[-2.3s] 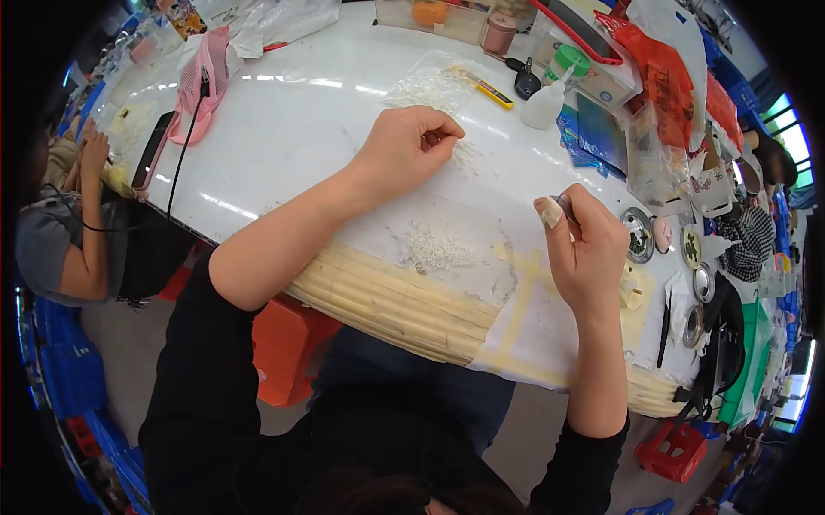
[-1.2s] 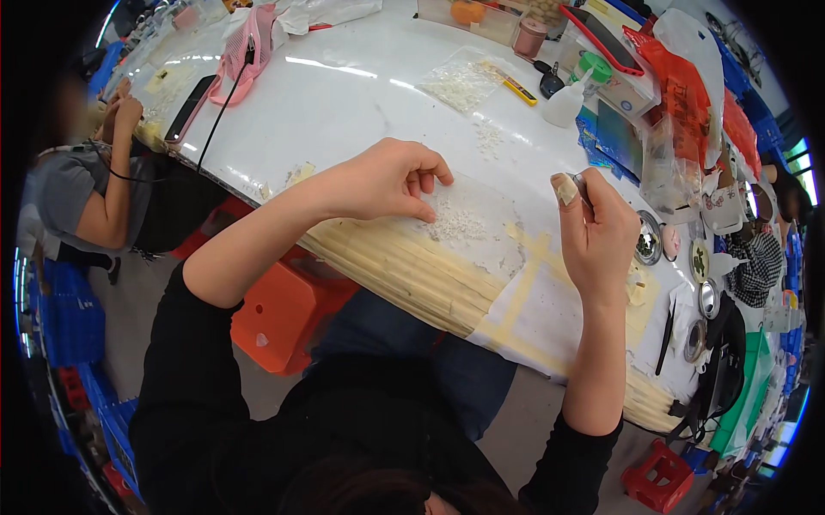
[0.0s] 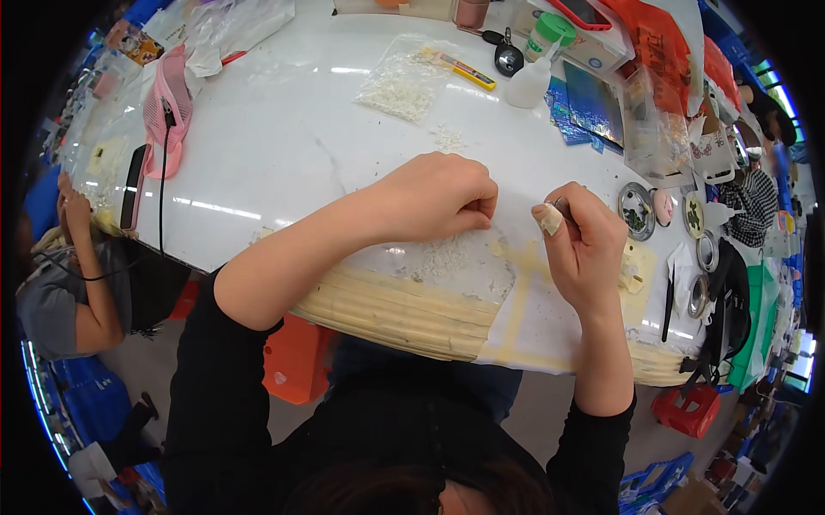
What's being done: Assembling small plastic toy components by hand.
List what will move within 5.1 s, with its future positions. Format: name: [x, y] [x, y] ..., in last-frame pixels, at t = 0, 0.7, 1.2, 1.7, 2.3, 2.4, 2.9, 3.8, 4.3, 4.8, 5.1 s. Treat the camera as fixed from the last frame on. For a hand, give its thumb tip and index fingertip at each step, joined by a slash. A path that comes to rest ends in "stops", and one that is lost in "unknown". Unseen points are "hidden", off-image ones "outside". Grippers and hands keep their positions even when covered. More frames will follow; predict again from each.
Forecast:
small gray craft blade: [562, 209] [564, 234] [566, 247] [557, 231] [540, 199] [541, 206] [538, 208] [537, 213] [537, 207] [543, 207] [556, 220]
tiny white plastic part: hidden [518, 202] [519, 208] [517, 170] [519, 191] [519, 196] [519, 202] [518, 206] [515, 200] [516, 199] [515, 190]
left hand: [485, 223]/[479, 212] [511, 191]/[509, 207] [507, 204]/[511, 209] [504, 180]/[507, 171] [503, 200]/[506, 192] [501, 204]/[506, 194] [500, 204]/[510, 196] [497, 203]/[509, 197] [506, 203]/[508, 205] [508, 199]/[509, 202] [504, 188]/[509, 194]
right hand: [527, 207]/[553, 216] [533, 227]/[529, 204] [539, 227]/[530, 205] [541, 228]/[521, 174] [513, 222]/[541, 205] [517, 220]/[545, 212] [525, 212]/[551, 216] [528, 220]/[548, 218] [522, 216]/[547, 221] [523, 216]/[547, 214] [538, 220]/[538, 195]

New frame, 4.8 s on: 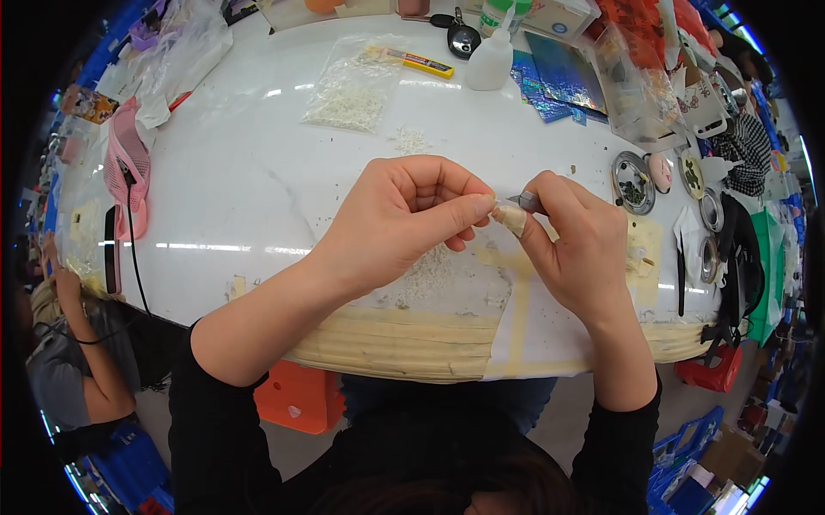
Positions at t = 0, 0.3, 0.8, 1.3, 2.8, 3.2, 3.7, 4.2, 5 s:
small gray craft blade: [528, 201] [545, 214] [552, 228] [540, 238] [555, 239] [527, 205] [525, 204] [525, 207] [528, 214]
tiny white plastic part: [495, 200] [492, 189] [491, 192] [492, 187] [504, 203] [506, 206] [504, 208] [505, 210] [505, 216]
right hand: [508, 214]/[534, 208] [525, 217]/[520, 190] [533, 222]/[514, 191] [529, 225]/[495, 182] [521, 229]/[516, 200] [498, 220]/[535, 215] [506, 218]/[536, 216] [510, 218]/[537, 219] [512, 225]/[538, 224]

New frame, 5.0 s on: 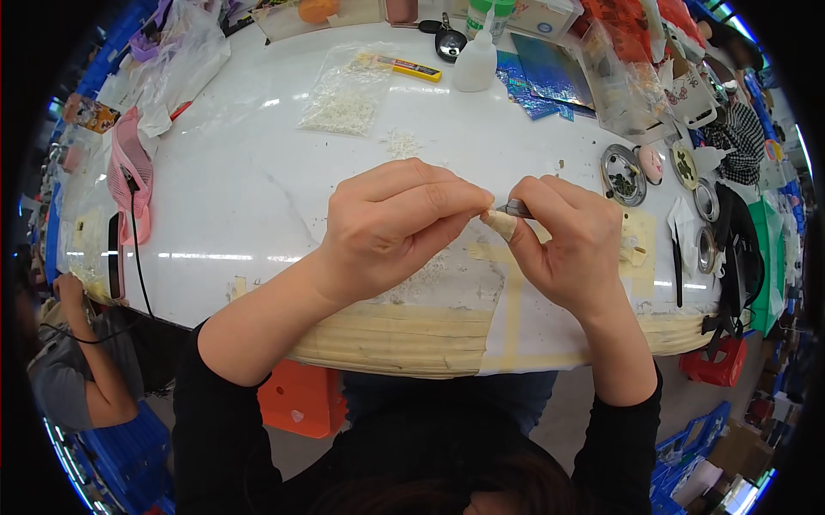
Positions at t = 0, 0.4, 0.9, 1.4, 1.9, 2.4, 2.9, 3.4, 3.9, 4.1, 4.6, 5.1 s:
small gray craft blade: [516, 207] [518, 200] [517, 198] [516, 196] [512, 198] [513, 199] [513, 201] [518, 195] [521, 193] [521, 192] [520, 192] [533, 226]
left hand: [462, 203]/[483, 195] [464, 205]/[479, 196] [470, 209]/[477, 199] [460, 205]/[472, 197] [455, 206]/[471, 196] [456, 205]/[485, 194] [450, 191]/[468, 179] [402, 143]/[401, 138] [453, 233]/[449, 224] [449, 236]/[445, 226] [458, 221]/[448, 211] [473, 190]/[477, 215]
right hand: [501, 218]/[526, 216] [497, 214]/[529, 209] [493, 214]/[528, 209] [496, 211]/[527, 206] [496, 211]/[525, 208] [495, 212]/[525, 208] [501, 212]/[524, 211] [492, 208]/[529, 209] [499, 205]/[529, 205] [498, 205]/[529, 204] [501, 204]/[526, 202] [506, 227]/[500, 205]

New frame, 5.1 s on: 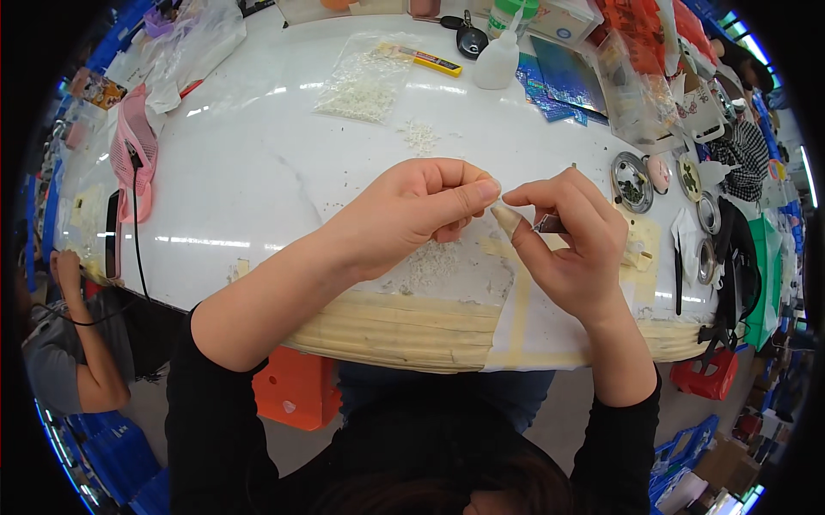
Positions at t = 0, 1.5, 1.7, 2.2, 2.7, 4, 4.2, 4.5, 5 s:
small gray craft blade: [549, 224] [556, 223] [555, 226] [548, 191] [535, 196] stops
tiny white plastic part: [496, 184] [508, 192] [507, 191] [510, 189] [513, 196] stops
left hand: [494, 185]/[494, 209] [489, 205]/[494, 196] [486, 205]/[494, 197] [483, 199]/[495, 190] [485, 198]/[505, 186] [483, 202]/[510, 194] stops
right hand: [521, 224]/[519, 201] [530, 220]/[520, 193] [533, 220]/[520, 190] [515, 218]/[530, 185] [514, 211]/[542, 205] stops

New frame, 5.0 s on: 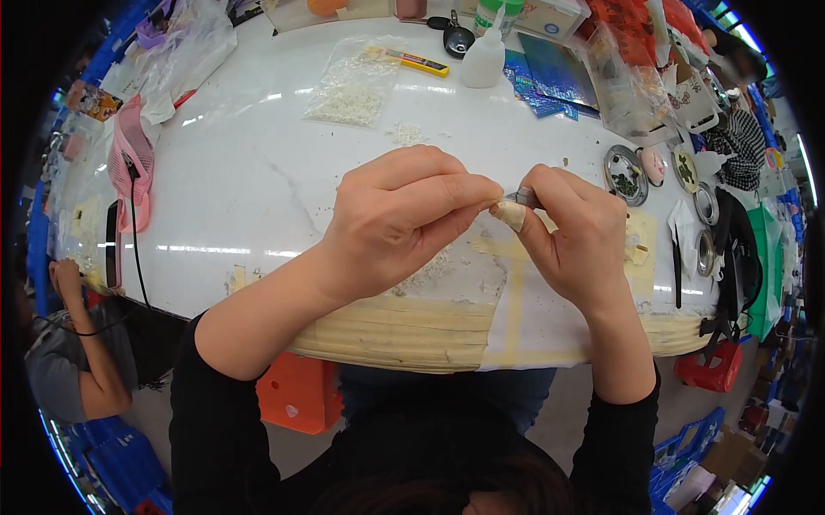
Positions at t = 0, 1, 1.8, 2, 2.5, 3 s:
small gray craft blade: [525, 197] [525, 202] [569, 219] [570, 218] [570, 220] [567, 214]
tiny white plastic part: [501, 198] [502, 202] [494, 187] [496, 201] [498, 218] [498, 185]
left hand: [470, 199]/[496, 190] [470, 202]/[493, 192] [489, 197]/[492, 206] [483, 200]/[491, 211] [485, 214]/[508, 214] [484, 190]/[491, 202]
right hand: [503, 211]/[533, 206] [506, 213]/[532, 210] [530, 211]/[502, 181] [510, 208]/[503, 193] [500, 226]/[501, 214] [526, 211]/[505, 191]

